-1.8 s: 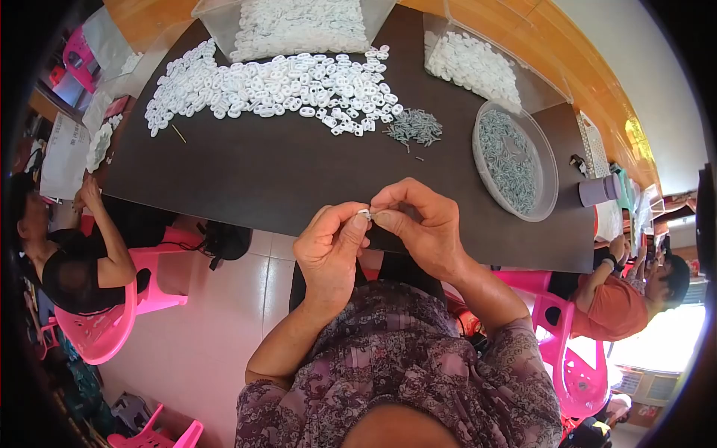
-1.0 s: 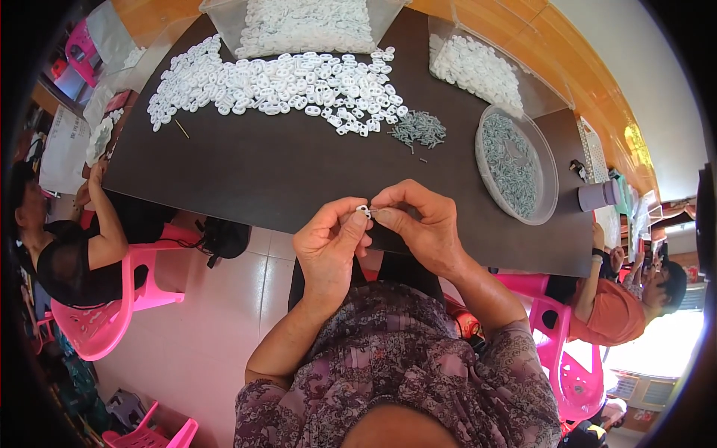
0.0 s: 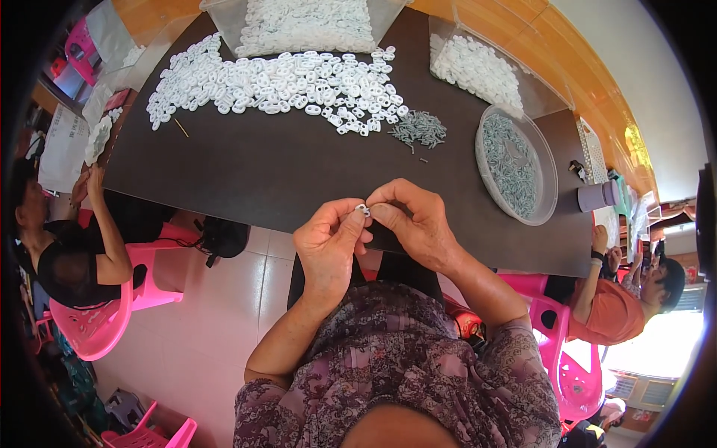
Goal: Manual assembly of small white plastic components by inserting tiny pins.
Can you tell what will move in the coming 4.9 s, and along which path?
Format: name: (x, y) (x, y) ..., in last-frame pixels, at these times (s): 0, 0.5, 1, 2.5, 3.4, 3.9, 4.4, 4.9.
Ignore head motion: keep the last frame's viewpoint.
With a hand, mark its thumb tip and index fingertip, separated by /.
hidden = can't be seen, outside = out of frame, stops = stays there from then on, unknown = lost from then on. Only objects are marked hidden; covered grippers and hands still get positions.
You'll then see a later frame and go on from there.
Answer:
small white plastic insert: (362, 209) (362, 205) (361, 187) (354, 190) (356, 196) (368, 209) stops
tiny grey metal pin: (367, 208) (368, 196) (368, 183) (363, 184) (364, 192) (375, 201) stops
white oval plastic shell: hidden hidden hidden (371, 191) (379, 195) (385, 193) (378, 194) (375, 196)
left hand: (361, 210)/(364, 206) (363, 209)/(367, 205) (357, 187)/(361, 181) (350, 188)/(355, 183) (351, 195)/(355, 188) (367, 209)/(366, 197) stops
right hand: (379, 205)/(375, 205) (374, 204)/(378, 207) (414, 124)/(413, 125) (376, 187)/(371, 186) (386, 195)/(379, 186) (392, 188)/(384, 185) (387, 189)/(381, 186) (384, 194)/(375, 189)

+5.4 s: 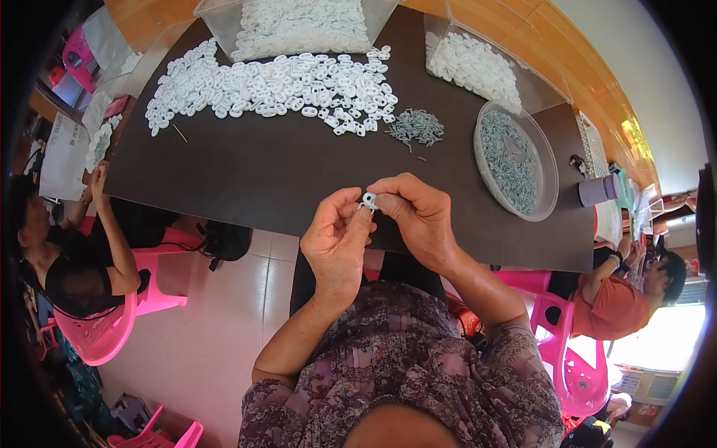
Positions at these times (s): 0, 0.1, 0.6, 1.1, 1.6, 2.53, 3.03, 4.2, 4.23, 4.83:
small white plastic insert: (366, 208) (367, 208) (367, 208) (370, 214) (369, 216) (370, 230) (366, 236) hidden hidden hidden
white oval plastic shell: (370, 199) (369, 200) (369, 201) (374, 206) (373, 211) (373, 225) (369, 230) hidden hidden hidden
left hand: (365, 208)/(362, 194) (366, 208)/(361, 190) (365, 208)/(360, 184) (363, 213)/(364, 193) (367, 218)/(365, 202) (360, 233)/(362, 217) (356, 239)/(359, 223) (318, 139)/(322, 128) (321, 138)/(326, 127) (328, 149)/(324, 144)
right hand: (382, 198)/(375, 191) (383, 199)/(374, 193) (378, 214)/(372, 196) (375, 226)/(375, 194) (377, 223)/(379, 195) (366, 236)/(377, 210) (362, 240)/(372, 217) (507, 22)/(505, 18) (503, 23)/(501, 20) (455, 100)/(457, 93)

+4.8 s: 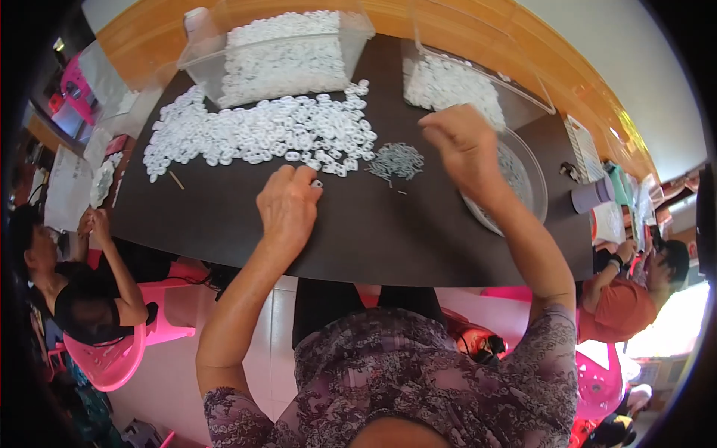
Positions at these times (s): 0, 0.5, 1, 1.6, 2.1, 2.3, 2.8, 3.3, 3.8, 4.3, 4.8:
small white plastic insert: (317, 184) (320, 188) (345, 216) (346, 233) (348, 242) (348, 242) (348, 243) (348, 243) (349, 243) (346, 233) (344, 223)
tiny grey metal pin: hidden hidden hidden (353, 233) (355, 239) (354, 241) (353, 242) (353, 243) (352, 235) (352, 227) (351, 219)
left hand: (315, 190)/(310, 186) (319, 194)/(314, 190) (338, 215)/(343, 215) (343, 229)/(345, 218) (347, 240)/(349, 237) (346, 242)/(349, 237) (347, 242)/(348, 240) (346, 245)/(348, 243) (349, 245)/(347, 243) (346, 234)/(348, 234) (342, 222)/(345, 220)
right hand: (430, 132)/(431, 126) (408, 194)/(408, 193) (379, 214)/(376, 206) (366, 237)/(359, 230) (364, 241)/(362, 225) (364, 242)/(362, 227) (363, 243)/(360, 229) (363, 245)/(359, 230) (359, 242)/(357, 232) (358, 233)/(360, 230) (388, 134)/(388, 131)

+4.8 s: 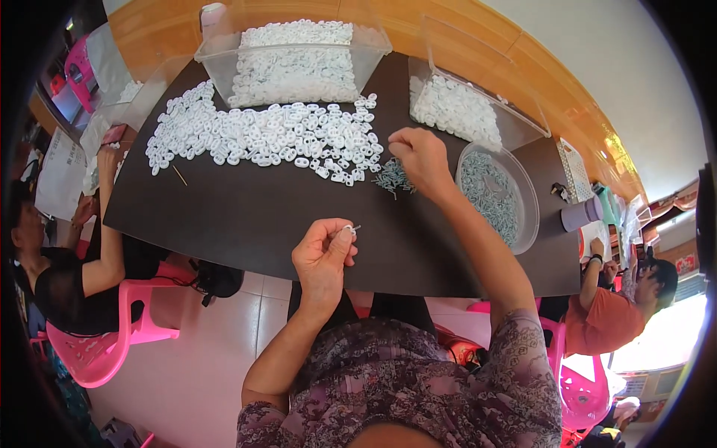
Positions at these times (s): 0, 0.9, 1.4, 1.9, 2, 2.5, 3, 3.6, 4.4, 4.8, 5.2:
small white plastic insert: (350, 230) (348, 229) (353, 238) (346, 239) (346, 242) (353, 249) (352, 249) (352, 248) (354, 248) (355, 253) (352, 257)
tiny grey metal pin: (357, 226) (355, 224) (359, 233) (351, 234) (350, 234) (358, 242) (356, 243) hidden hidden hidden hidden
white oval plastic shell: hidden (378, 184) (367, 235) (359, 237) (363, 235) (362, 234) (359, 238) (356, 242) (357, 242) (359, 246) (355, 251)
left hand: (349, 229)/(351, 227) (346, 230)/(348, 216) (353, 239)/(355, 228) (344, 240)/(346, 230) (344, 243)/(345, 232) (354, 251)/(352, 239) (355, 252)/(347, 233) (354, 250)/(349, 230) (348, 246)/(350, 228) (350, 255)/(350, 233) (346, 260)/(348, 243)
right hand: (393, 147)/(394, 144) (386, 185)/(379, 175) (372, 219)/(367, 227) (368, 231)/(361, 226) (371, 233)/(363, 225) (371, 232)/(361, 225) (368, 234)/(363, 230) (367, 241)/(361, 235) (362, 256)/(358, 234) stops

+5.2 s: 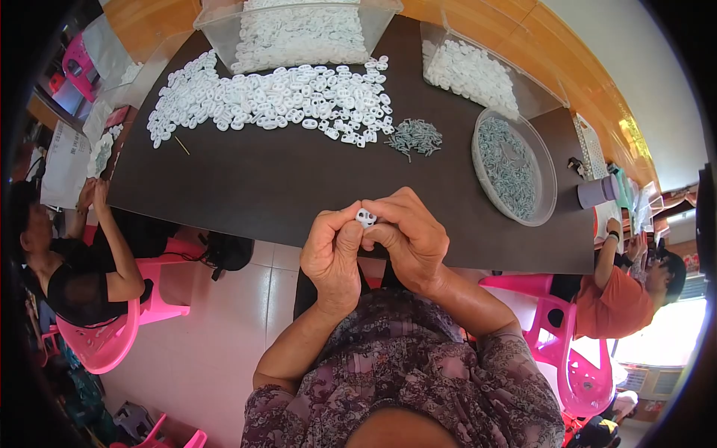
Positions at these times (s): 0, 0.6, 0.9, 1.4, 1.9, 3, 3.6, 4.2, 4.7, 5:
small white plastic insert: (363, 222) (364, 223) (364, 230) (365, 238) (364, 239) hidden hidden hidden hidden hidden
white oval plastic shell: (366, 216) (366, 217) (366, 225) (366, 233) (365, 235) (479, 43) hidden hidden hidden hidden
left hand: (357, 225)/(359, 207) (354, 223)/(356, 204) (357, 235)/(357, 213) (357, 245)/(355, 224) (356, 242)/(356, 222) (356, 143)/(362, 139) (360, 138)/(360, 138) (362, 197)/(364, 188) (357, 201)/(355, 197) (349, 193)/(349, 187)
right hand: (371, 223)/(370, 198) (364, 234)/(372, 204) (364, 234)/(373, 209) (367, 242)/(371, 217) (358, 239)/(369, 220) (489, 50)/(491, 48) (420, 147)/(421, 141) (409, 158)/(415, 159) (413, 175)/(414, 170) (406, 182)/(404, 176)

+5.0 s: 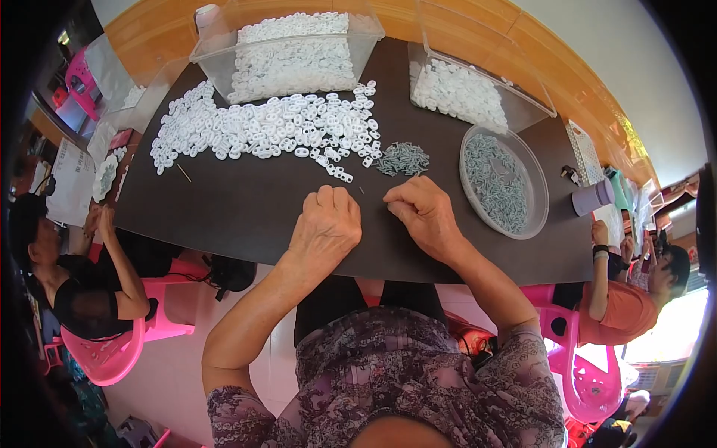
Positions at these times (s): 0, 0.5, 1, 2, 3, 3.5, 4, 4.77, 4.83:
small white plastic insert: hidden (348, 214) (352, 224) (347, 228) (343, 217) (344, 219) (342, 219) (346, 233) (346, 234)
tiny grey metal pin: hidden (364, 217) (359, 226) (354, 227) (352, 216) (352, 217) (351, 216) (352, 229) (352, 229)
white oval plastic shell: hidden hidden hidden hidden hidden hidden (362, 203) (357, 222) (357, 222)
left hand: (341, 217)/(341, 211) (349, 214)/(351, 213) (352, 225)/(356, 221) (347, 227)/(351, 226) (342, 217)/(346, 215) (343, 220)/(345, 216) (340, 221)/(342, 212) (346, 235)/(346, 222) (345, 235)/(345, 223)
right hand: (395, 205)/(392, 199) (372, 223)/(370, 209) (365, 229)/(364, 213) (363, 228)/(361, 226) (369, 144)/(368, 140) (361, 144)/(362, 143) (367, 201)/(360, 196) (364, 218)/(354, 214) (364, 220)/(355, 214)

